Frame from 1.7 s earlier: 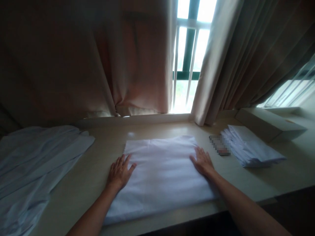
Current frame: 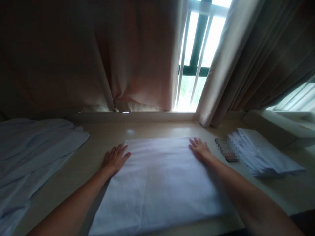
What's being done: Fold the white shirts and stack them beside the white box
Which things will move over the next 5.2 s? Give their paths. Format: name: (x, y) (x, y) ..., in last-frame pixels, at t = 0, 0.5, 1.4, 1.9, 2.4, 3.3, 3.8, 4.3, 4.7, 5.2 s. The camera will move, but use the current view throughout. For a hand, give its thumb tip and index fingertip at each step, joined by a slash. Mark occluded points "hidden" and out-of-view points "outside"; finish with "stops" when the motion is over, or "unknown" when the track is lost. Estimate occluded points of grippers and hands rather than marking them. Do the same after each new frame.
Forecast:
left hand: (129, 153)/(127, 146) (131, 186)/(128, 169) (133, 218)/(131, 196) (132, 220)/(131, 198) (132, 220)/(131, 199) (128, 184)/(120, 170) (127, 182)/(119, 169) (127, 184)/(118, 170) stops
right hand: (189, 145)/(190, 140) (192, 179)/(193, 165) (209, 200)/(210, 182) unknown

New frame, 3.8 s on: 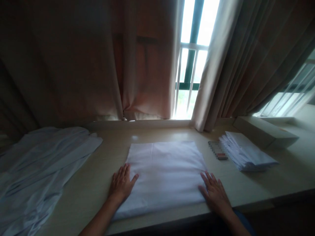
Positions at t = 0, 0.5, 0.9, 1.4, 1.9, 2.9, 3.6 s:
left hand: (136, 175)/(129, 166) (136, 177)/(129, 167) (136, 177)/(129, 167) (136, 177)/(129, 168) (136, 178)/(129, 168) (138, 161)/(132, 155) (175, 220)/(182, 202)

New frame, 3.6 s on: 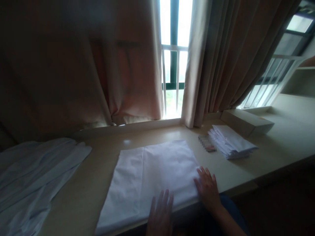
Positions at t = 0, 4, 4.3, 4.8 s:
white shirt: (153, 180) (152, 186) (163, 181) (164, 180)
left hand: (169, 214)/(174, 197) (173, 229)/(173, 219) (213, 219)/(203, 198) (112, 199)/(107, 194)
right hand: (196, 181)/(197, 171) (196, 192)/(186, 187) (206, 167)/(208, 163) (206, 190)/(213, 185)

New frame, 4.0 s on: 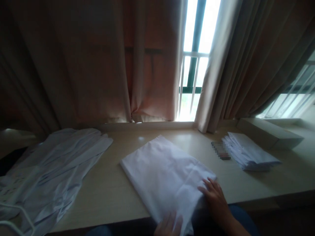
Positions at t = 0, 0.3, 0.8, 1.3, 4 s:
white shirt: (167, 180) (177, 178) (177, 177) (177, 177) (166, 175)
left hand: (185, 224)/(185, 215) (226, 224)/(216, 202) (131, 185)/(126, 181) (133, 180)/(130, 179) (122, 144)/(118, 146)
right hand: (208, 195)/(199, 188) (220, 173)/(222, 169) (219, 195)/(226, 192) (225, 200)/(229, 191) (224, 142)/(222, 143)

